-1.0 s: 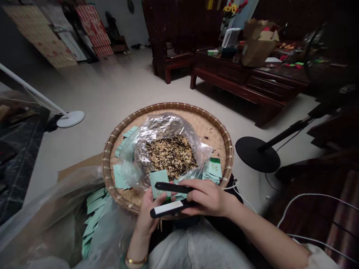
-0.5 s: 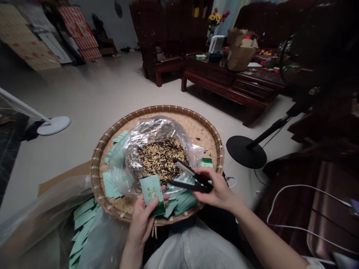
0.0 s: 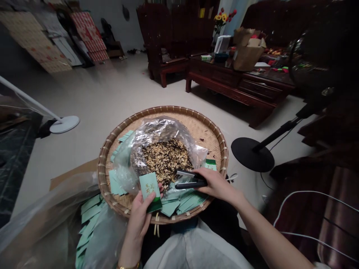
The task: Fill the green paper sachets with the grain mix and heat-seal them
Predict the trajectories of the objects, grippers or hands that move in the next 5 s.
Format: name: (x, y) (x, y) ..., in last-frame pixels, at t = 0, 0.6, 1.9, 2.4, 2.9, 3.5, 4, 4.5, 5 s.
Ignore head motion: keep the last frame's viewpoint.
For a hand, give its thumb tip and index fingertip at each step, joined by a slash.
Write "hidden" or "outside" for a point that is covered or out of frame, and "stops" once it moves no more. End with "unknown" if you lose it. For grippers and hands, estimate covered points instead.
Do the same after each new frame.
black handheld heat sealer: (194, 180) (186, 159) (176, 148) (179, 151) stops
green paper sachet: (150, 191) (152, 184) (151, 186) (152, 191) (145, 196) (147, 202) (147, 203) hidden hidden
left hand: (156, 192)/(155, 184) (158, 184)/(157, 177) (160, 187)/(157, 180) (165, 190)/(161, 185) (148, 196)/(147, 188) (149, 204)/(150, 193) (151, 208)/(150, 195) (162, 186)/(166, 183) (166, 187)/(168, 184)
right hand: (199, 187)/(192, 175) (191, 167)/(191, 161) (178, 156)/(177, 142) (163, 172)/(157, 162) (167, 196)/(167, 193) (173, 208)/(173, 210) (172, 194)/(174, 196) (176, 172)/(171, 166) (177, 172)/(169, 166)

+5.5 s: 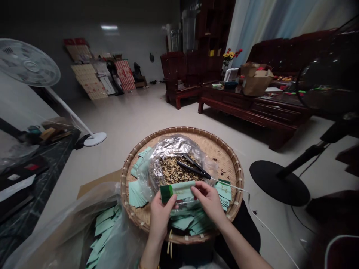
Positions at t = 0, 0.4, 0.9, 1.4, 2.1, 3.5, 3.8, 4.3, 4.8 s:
green paper sachet: (178, 192) (175, 193) (174, 191) (173, 187) (173, 188) (165, 190) (166, 189) (167, 188) (172, 181)
left hand: (176, 194)/(172, 190) (175, 196)/(173, 194) (174, 196)/(173, 193) (164, 186)/(167, 185) (162, 185)/(167, 183) (167, 194)/(163, 182) (167, 194)/(164, 180) (168, 192)/(164, 179) (173, 185)/(169, 173)
right hand: (191, 187)/(189, 188) (193, 189)/(189, 179) (192, 191)/(187, 181) (186, 185)/(185, 186) (180, 183)/(177, 190) (179, 186)/(174, 178) (180, 183)/(175, 178) (179, 177)/(177, 175) (178, 166)/(179, 161)

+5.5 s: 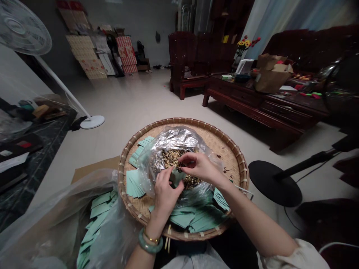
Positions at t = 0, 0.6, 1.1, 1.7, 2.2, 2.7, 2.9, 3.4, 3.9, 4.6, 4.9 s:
green paper sachet: (177, 177) (174, 175) (170, 172) (170, 173) (172, 174) (177, 170) stops
left hand: (178, 179)/(175, 167) (177, 179)/(171, 163) (174, 176)/(164, 162) (174, 176)/(164, 163) (175, 177)/(167, 162) (179, 173)/(175, 158) (180, 174)/(176, 159) (179, 173)/(174, 159) (177, 176)/(171, 162) stops
right hand: (183, 168)/(178, 163) (191, 172)/(183, 167) (182, 180)/(174, 163) (181, 174)/(177, 169) (184, 162)/(182, 157) (187, 162)/(177, 158) (187, 164)/(179, 165) (191, 160)/(185, 159) (196, 181)/(195, 177) (195, 173)/(192, 172) (190, 163)/(189, 161)

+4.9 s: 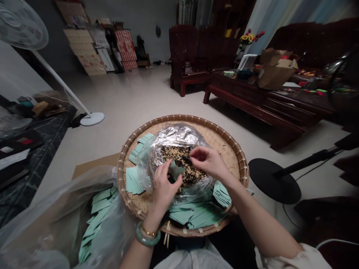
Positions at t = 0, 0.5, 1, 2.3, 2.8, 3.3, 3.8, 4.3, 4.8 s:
left hand: (178, 175)/(173, 160) (177, 174)/(173, 160) (178, 175)/(174, 159) (179, 175)/(174, 157) (179, 175)/(174, 157) (181, 175)/(173, 158) (182, 175)/(178, 168) (181, 182)/(180, 172) (181, 181)/(181, 173)
right hand: (190, 160)/(188, 158) (181, 165)/(177, 165) (184, 165)/(176, 159) (179, 163)/(174, 157) (183, 161)/(176, 160) (183, 168)/(181, 166) (186, 161)/(185, 162) (184, 162)/(184, 165) (184, 171)/(184, 165)

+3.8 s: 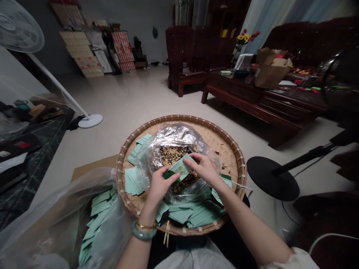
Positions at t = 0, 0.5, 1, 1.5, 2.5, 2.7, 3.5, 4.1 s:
black handheld heat sealer: (194, 152) (194, 152) (194, 152) (194, 152) (194, 152) (194, 152) (194, 152) (197, 159)
green paper sachet: (179, 168) (178, 173) (177, 171) (177, 174) (181, 174) (182, 181) (180, 183) (172, 174)
left hand: (180, 174)/(177, 168) (179, 181)/(178, 172) (180, 181)/(179, 172) (181, 183)/(182, 176) (182, 183)/(181, 174) (185, 185)/(184, 178) (180, 173)/(177, 173) (177, 172)/(176, 171)
right hand: (184, 160)/(183, 161) (182, 162)/(182, 164) (182, 170)/(182, 164) (178, 172)/(178, 174) (183, 163)/(182, 161) (179, 161)/(184, 167) (176, 163)/(184, 170) (193, 163)/(194, 150)

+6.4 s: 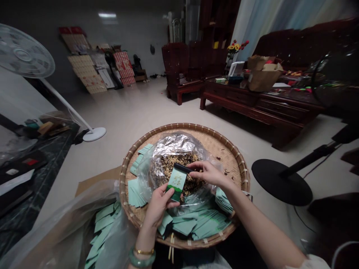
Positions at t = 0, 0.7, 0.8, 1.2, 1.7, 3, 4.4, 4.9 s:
black handheld heat sealer: (193, 172) (192, 174) (194, 171) (198, 170) (203, 173) stops
green paper sachet: (176, 183) (173, 182) (172, 182) (169, 184) (165, 199) hidden hidden hidden
green paper sachet: hidden hidden hidden hidden hidden hidden (187, 219) (182, 206)
left hand: (178, 188)/(178, 184) (175, 190)/(173, 184) (173, 190)/(171, 185) (170, 193)/(167, 187) (162, 206)/(163, 199) (183, 231)/(187, 228) (180, 217)/(182, 219) (178, 193)/(178, 191)
right hand: (190, 174)/(186, 168) (191, 181)/(189, 164) (194, 178)/(192, 163) (197, 175)/(195, 163) (170, 195)/(170, 197) (191, 232)/(188, 230) (191, 232)/(187, 215) (188, 192)/(181, 181)

